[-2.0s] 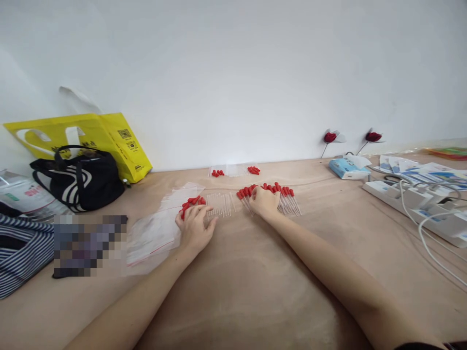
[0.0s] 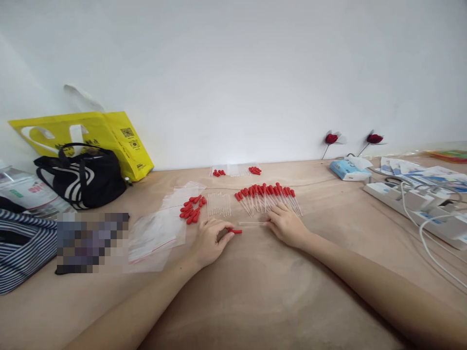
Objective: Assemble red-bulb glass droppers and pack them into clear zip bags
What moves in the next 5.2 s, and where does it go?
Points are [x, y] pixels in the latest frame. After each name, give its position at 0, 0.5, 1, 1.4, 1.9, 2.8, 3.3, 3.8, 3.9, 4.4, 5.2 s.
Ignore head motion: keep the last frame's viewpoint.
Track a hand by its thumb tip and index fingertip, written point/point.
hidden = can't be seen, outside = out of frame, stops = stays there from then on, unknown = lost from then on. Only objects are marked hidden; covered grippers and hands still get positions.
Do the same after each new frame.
red rubber bulb: [236, 231] [239, 232] [234, 229] [232, 230] [237, 235] [231, 222] [244, 192] hidden hidden hidden hidden
clear glass dropper tube: [254, 224] [252, 229] [249, 228] [247, 231] [248, 234] [242, 225] hidden hidden hidden hidden hidden
red rubber bulb: hidden hidden hidden hidden hidden hidden hidden [194, 212] [194, 213] [204, 214] [231, 226]
clear glass dropper tube: hidden hidden hidden hidden hidden hidden hidden hidden hidden [227, 199] [247, 222]
left hand: [232, 233]/[235, 231] [239, 233]/[242, 233] [237, 232]/[239, 230] [238, 231]/[240, 232] [241, 236]/[241, 239] [233, 222]/[234, 219] [199, 215]/[194, 214] [197, 214]/[194, 214] [196, 214]/[194, 213] [207, 212]/[207, 210] [236, 228]/[237, 225]
right hand: [264, 222]/[268, 223] [255, 229]/[260, 228] [256, 228]/[259, 230] [254, 234]/[256, 237] [254, 232]/[255, 237] [249, 228]/[245, 226] [247, 200]/[247, 198] [237, 201]/[238, 202] [232, 202]/[236, 204] [229, 202]/[232, 205] [261, 225]/[251, 222]

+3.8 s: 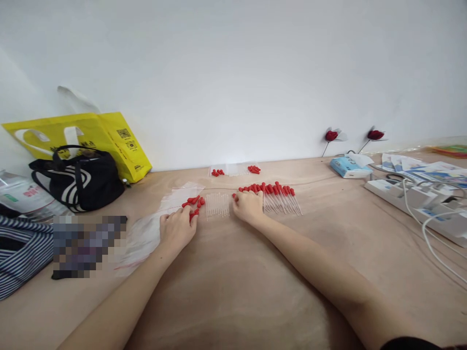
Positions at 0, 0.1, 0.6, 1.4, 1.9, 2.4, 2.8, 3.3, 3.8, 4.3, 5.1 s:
red rubber bulb: [193, 213] [193, 214] [203, 215] [231, 227] [231, 225] [230, 227] [235, 235] [236, 237] [231, 222] [237, 198] hidden
clear glass dropper tube: hidden hidden [226, 199] [247, 223] [245, 225] [244, 229] [245, 233] [246, 235] [243, 226] hidden hidden
left hand: [195, 215]/[193, 216] [195, 215]/[193, 214] [206, 213]/[206, 211] [235, 229]/[236, 226] [235, 227]/[236, 225] [234, 229]/[236, 229] [237, 235]/[238, 238] [240, 238]/[240, 241] [231, 228]/[231, 217] [205, 218]/[198, 213] [198, 216]/[197, 212]
right hand: [236, 201]/[238, 202] [231, 202]/[235, 205] [228, 202]/[231, 205] [260, 225]/[251, 222] [257, 230]/[247, 226] [254, 235]/[245, 232] [261, 234]/[249, 234] [254, 235]/[250, 237] [252, 230]/[246, 226] [239, 204]/[238, 202] [232, 203]/[236, 203]

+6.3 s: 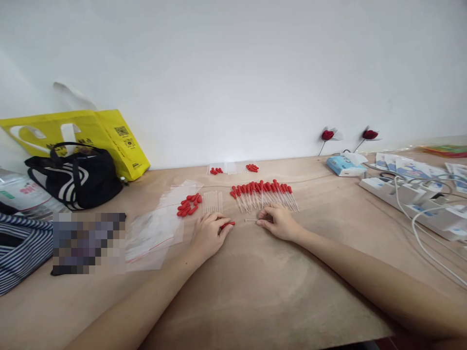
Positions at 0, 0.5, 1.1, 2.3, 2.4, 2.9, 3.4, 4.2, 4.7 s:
red rubber bulb: [231, 224] [233, 222] [232, 224] [233, 226] [232, 227] [248, 190] [242, 194] hidden hidden
clear glass dropper tube: [250, 222] [247, 219] [245, 225] [242, 227] [241, 227] hidden hidden hidden hidden
bunch of clear glass tubes: [212, 202] [212, 202] [212, 202] [212, 202] [212, 202] [212, 202] [212, 202] [217, 202] [230, 210]
left hand: [231, 225]/[232, 223] [233, 223]/[235, 224] [234, 225]/[237, 226] [234, 226]/[237, 229] [232, 225]/[235, 227] [211, 215]/[200, 207] [200, 206]/[195, 202] [214, 201]/[216, 199] [220, 207]/[221, 203]
right hand: [260, 222]/[262, 221] [256, 221]/[253, 221] [254, 228]/[250, 229] [248, 230]/[244, 230] [247, 231]/[244, 231] [248, 194]/[247, 193] [241, 197]/[240, 198] [225, 206]/[228, 208] [240, 214]/[244, 219]

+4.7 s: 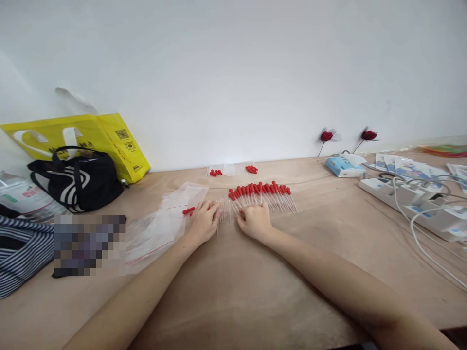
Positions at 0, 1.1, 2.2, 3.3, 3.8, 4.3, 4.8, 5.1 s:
pile of red rubber bulbs: [196, 211] [205, 215] stops
red rubber bulb: hidden [195, 209] [228, 224] [228, 220] [228, 225] [231, 228] [230, 224] [246, 211]
clear glass dropper tube: hidden [221, 221] [240, 230] [242, 221] [240, 226] [241, 228] [239, 224] [254, 203]
left hand: [218, 209]/[220, 204] [194, 212]/[193, 207] [228, 226]/[232, 225] [229, 222]/[233, 218] [232, 226]/[233, 227] [236, 228]/[236, 231] [234, 225]/[235, 227] [225, 220]/[224, 208]
right hand: [239, 216]/[242, 220] [220, 227]/[229, 228] [248, 230]/[252, 230] [250, 224]/[246, 223] [251, 229]/[244, 230] [249, 227]/[246, 229] [247, 225]/[244, 227] [258, 202]/[256, 205]

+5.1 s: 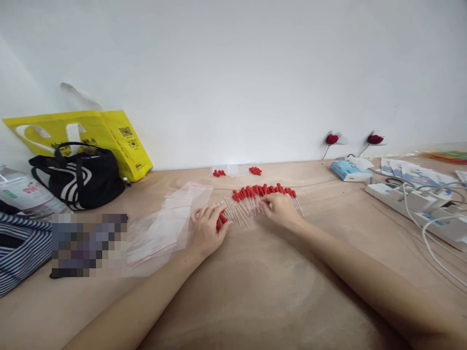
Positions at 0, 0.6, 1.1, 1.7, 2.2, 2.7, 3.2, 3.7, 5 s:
red rubber bulb: [251, 213] [276, 194] hidden hidden hidden hidden hidden hidden hidden
red rubber bulb: hidden hidden [212, 217] [223, 215] [241, 232] [240, 229] [237, 225] [234, 224] [237, 231]
clear glass dropper tube: hidden hidden [231, 220] [245, 223] [257, 225] [254, 231] [253, 224] [249, 226] [247, 230]
left hand: [230, 222]/[229, 210] [227, 224]/[222, 216] [220, 213]/[220, 212] [227, 219]/[228, 219] [233, 233]/[238, 238] [240, 231]/[241, 230] [238, 227]/[240, 225] [238, 224]/[240, 226] [240, 231]/[243, 231]
right hand: [264, 204]/[261, 207] [271, 198]/[272, 198] [230, 222]/[237, 219] [241, 219]/[244, 221] [270, 224]/[273, 226] [261, 230]/[265, 229] [263, 224]/[260, 225] [257, 230]/[255, 231] [252, 234]/[250, 231]

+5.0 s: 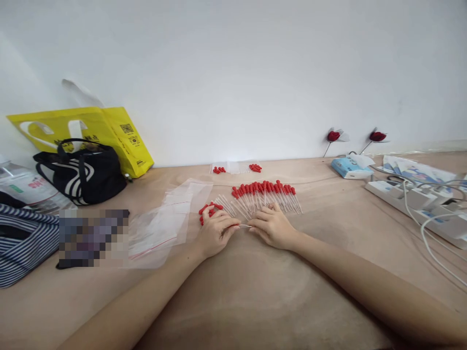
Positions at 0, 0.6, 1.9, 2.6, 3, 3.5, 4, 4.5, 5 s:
red rubber bulb: [235, 227] [278, 185] hidden hidden hidden hidden hidden hidden hidden
clear glass dropper tube: [245, 226] [282, 194] hidden hidden hidden hidden hidden hidden hidden
red rubber bulb: hidden hidden [212, 218] [228, 216] [234, 227] [237, 224] [238, 223] [236, 223] [241, 229]
clear glass dropper tube: hidden hidden [248, 218] [253, 216] [255, 218] [252, 221] [251, 223] [249, 225] [250, 228]
left hand: [238, 226]/[241, 227] [226, 220]/[226, 210] [222, 215]/[215, 214] [230, 218]/[231, 215] [234, 230]/[236, 229] [237, 226]/[239, 226] [237, 225]/[239, 223] [240, 223]/[241, 224] [243, 230]/[247, 231]
right hand: [250, 229]/[248, 227] [280, 193]/[279, 192] [258, 223]/[262, 223] [260, 217]/[261, 220] [265, 221]/[260, 221] [261, 225]/[260, 226] [260, 226]/[258, 227] [256, 230]/[254, 231] [259, 227]/[254, 231]

